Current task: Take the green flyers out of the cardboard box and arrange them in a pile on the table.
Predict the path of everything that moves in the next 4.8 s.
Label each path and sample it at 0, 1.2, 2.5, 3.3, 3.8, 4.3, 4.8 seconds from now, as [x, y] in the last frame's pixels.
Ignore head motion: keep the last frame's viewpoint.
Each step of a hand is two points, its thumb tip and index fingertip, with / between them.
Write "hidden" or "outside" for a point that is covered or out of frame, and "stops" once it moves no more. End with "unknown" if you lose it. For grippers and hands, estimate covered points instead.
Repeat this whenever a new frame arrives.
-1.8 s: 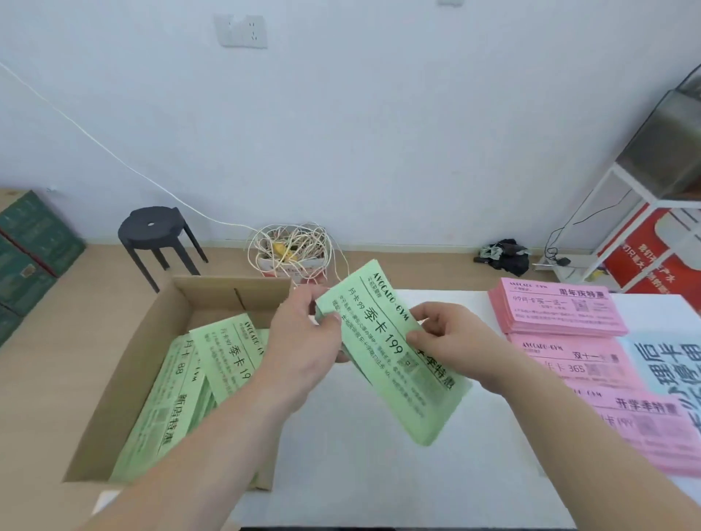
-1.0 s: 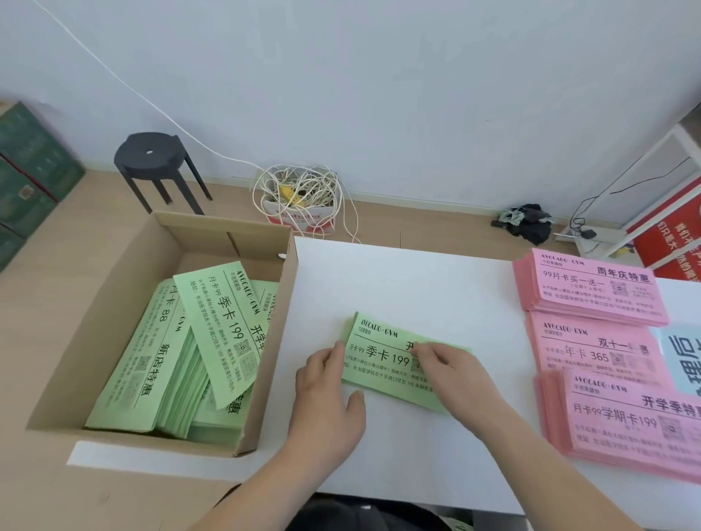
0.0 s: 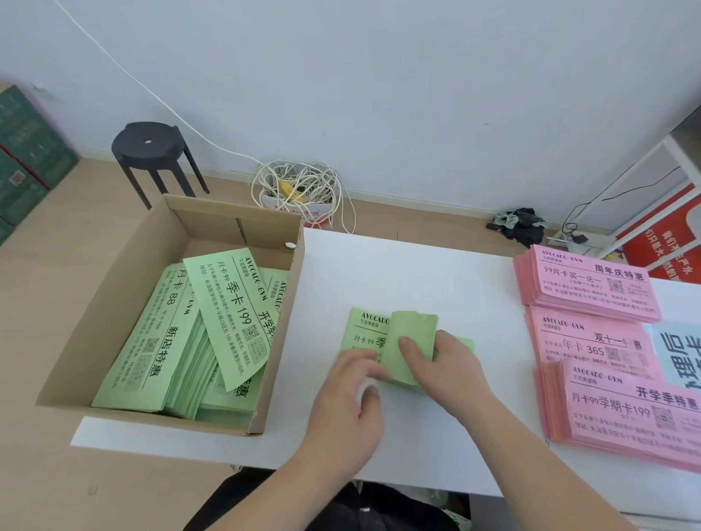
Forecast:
stack of green 199 flyers: [407, 348] [406, 347] [408, 347] [409, 350] [454, 332] [435, 340] [429, 356]
left hand: [368, 392]/[387, 376] [395, 413]/[407, 364] [357, 386]/[342, 342] [366, 338]/[385, 320] [392, 318]/[402, 309] [372, 348]/[384, 300] [370, 360]/[393, 324]
right hand: [405, 335]/[414, 354] [401, 327]/[430, 362] [398, 337]/[408, 352] [429, 355]/[423, 336] [506, 354]/[514, 331] [484, 358]/[490, 319] [475, 372]/[468, 339]

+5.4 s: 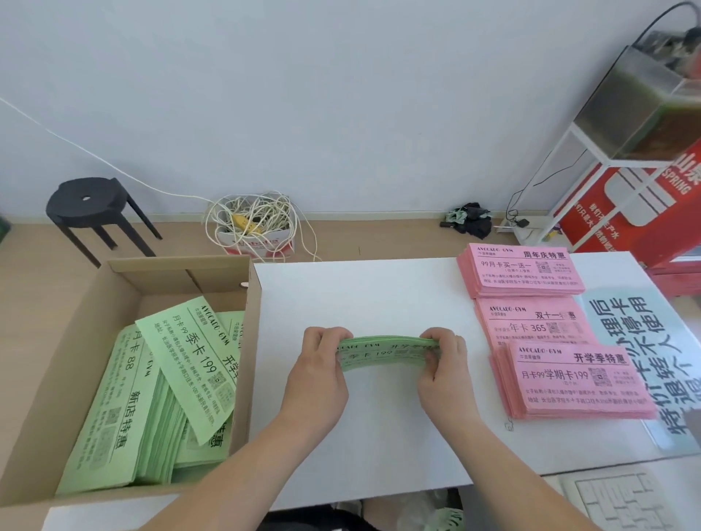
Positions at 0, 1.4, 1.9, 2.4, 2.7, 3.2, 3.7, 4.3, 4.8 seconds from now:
stack of green 199 flyers: [386, 350] [405, 274] stops
stack of green 88 flyers: [109, 411] [109, 411] [109, 411] [109, 411] [109, 411] [109, 411] [109, 411] [181, 398] [180, 398]
loose green 199 flyer: [192, 365] [192, 365] [192, 365] [192, 365] [215, 361] [196, 359] [218, 367] [222, 375] [213, 386]
left hand: [332, 357]/[349, 336] [386, 298]/[390, 251] [387, 268]/[382, 232] [129, 317]/[142, 301] [145, 330]/[146, 298] [146, 308]/[152, 316] [105, 285]/[119, 264] [109, 320]/[149, 302] [120, 333]/[148, 318]
right hand: [433, 359]/[419, 338] [428, 296]/[410, 247] [403, 277]/[394, 233] [223, 290]/[215, 283] [213, 326]/[202, 313] [207, 319]/[197, 295] [230, 297]/[221, 300] [213, 306]/[199, 285] [204, 339]/[192, 333]

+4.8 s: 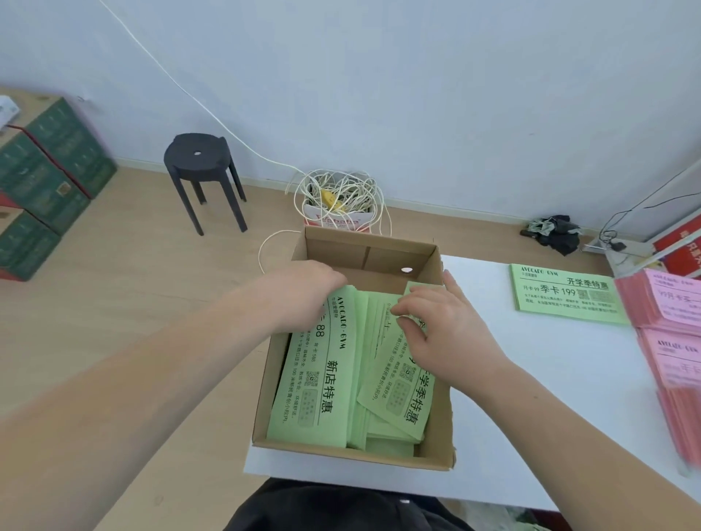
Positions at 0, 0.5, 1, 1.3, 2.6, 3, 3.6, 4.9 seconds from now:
stack of green 88 flyers: [318, 367] [318, 378] [407, 272] [542, 373] [544, 404] [545, 397] [545, 392] [532, 380]
left hand: [322, 302]/[341, 291] [298, 337]/[324, 326] [375, 189]/[394, 188] [513, 311]/[522, 304] [527, 428]/[524, 392] [578, 476]/[602, 439] [581, 478]/[574, 417] [528, 406]/[534, 389]
right hand: [407, 324]/[396, 316] [363, 357]/[346, 328] [442, 293]/[431, 273] [586, 375]/[560, 360] [578, 407]/[574, 432] [580, 405]/[601, 439] [574, 403]/[585, 436] [648, 423]/[661, 403]

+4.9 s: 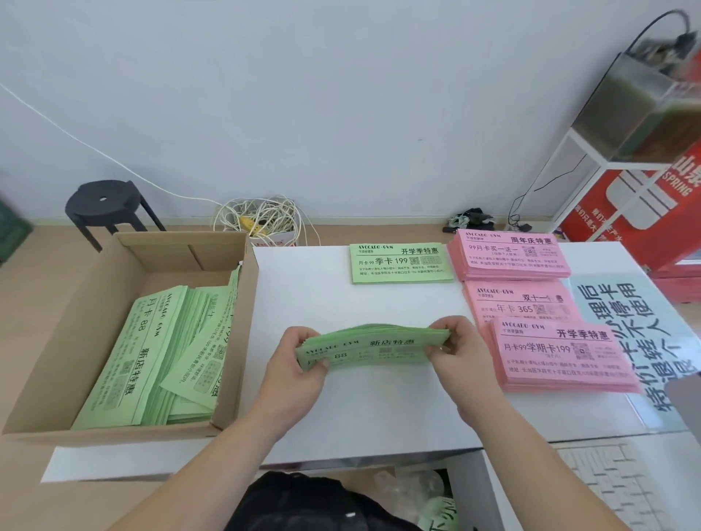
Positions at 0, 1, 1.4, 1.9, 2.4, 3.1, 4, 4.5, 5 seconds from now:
stack of green 88 flyers: [372, 345] [401, 309] [398, 307] [407, 304] [419, 304] stops
stack of green 88 flyers: [134, 357] [134, 357] [134, 357] [134, 357] [134, 357] [138, 364] [91, 302] [264, 303] [367, 386]
left hand: [323, 360]/[321, 341] [365, 307]/[356, 287] [376, 330]/[359, 280] [383, 325]/[372, 294] [360, 302]/[358, 284] [132, 307]/[166, 290] [54, 249]/[71, 237] [210, 277]/[211, 242] [324, 378]/[329, 355]
right hand: [432, 355]/[431, 333] [443, 308]/[446, 277] [428, 330]/[436, 282] [444, 324]/[442, 300] [363, 291]/[375, 274] [190, 297]/[184, 287] [100, 317]/[109, 309] [309, 305]/[314, 267] [404, 380]/[407, 352]

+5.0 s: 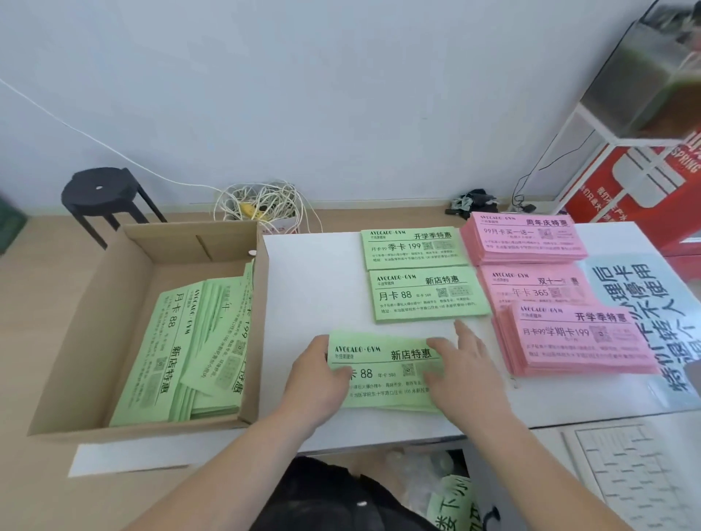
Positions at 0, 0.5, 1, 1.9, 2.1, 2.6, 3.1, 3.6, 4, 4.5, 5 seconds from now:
stack of green 88 flyers: [389, 372] [389, 368] [392, 373] [391, 369] [389, 368] [394, 369] [414, 342] [409, 343] [422, 297] [429, 286] [427, 288]
left hand: [346, 367]/[350, 343] [408, 434]/[400, 364] [352, 394]/[352, 358] [347, 348]/[353, 359] [362, 342]/[354, 353] [356, 381]/[358, 357] [358, 357]/[360, 339] [363, 362]/[357, 338] [378, 295]/[373, 284] [389, 281]/[375, 272] [400, 311]/[384, 267]
right hand: [426, 366]/[428, 338] [391, 352]/[414, 388] [391, 349]/[419, 387] [389, 350]/[426, 385] [388, 346]/[426, 385] [416, 375]/[405, 356] [463, 358]/[466, 332] [452, 359]/[456, 333] [466, 295]/[465, 274] [470, 283]/[474, 263] [449, 318]/[460, 268]

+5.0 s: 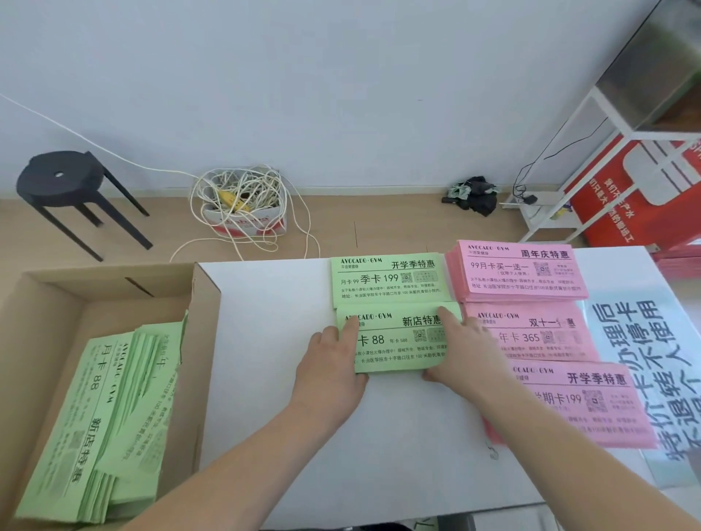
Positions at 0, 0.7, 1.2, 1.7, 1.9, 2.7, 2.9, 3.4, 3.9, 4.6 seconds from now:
stack of green 88 flyers: [77, 427] [77, 427] [77, 427] [77, 427] [77, 427] [42, 446] [11, 465] outside [56, 360] [362, 446]
loose green 199 flyer: [142, 419] [142, 419] [142, 419] [142, 419] [142, 419] [173, 417] [177, 416] [158, 380] [129, 423] [129, 423]
left hand: [366, 368]/[350, 312] [362, 364]/[346, 316] [355, 403]/[348, 361] [66, 429]/[78, 398] outside [15, 383]/[37, 381] outside outside outside [314, 448]/[314, 420]
right hand: [422, 377]/[439, 313] [420, 376]/[442, 318] [434, 368]/[445, 323] [150, 365]/[150, 347] [54, 394]/[58, 370] [153, 374]/[131, 360] [142, 376]/[126, 359] [22, 406]/[32, 375] [170, 349]/[158, 322] [354, 481]/[355, 441]

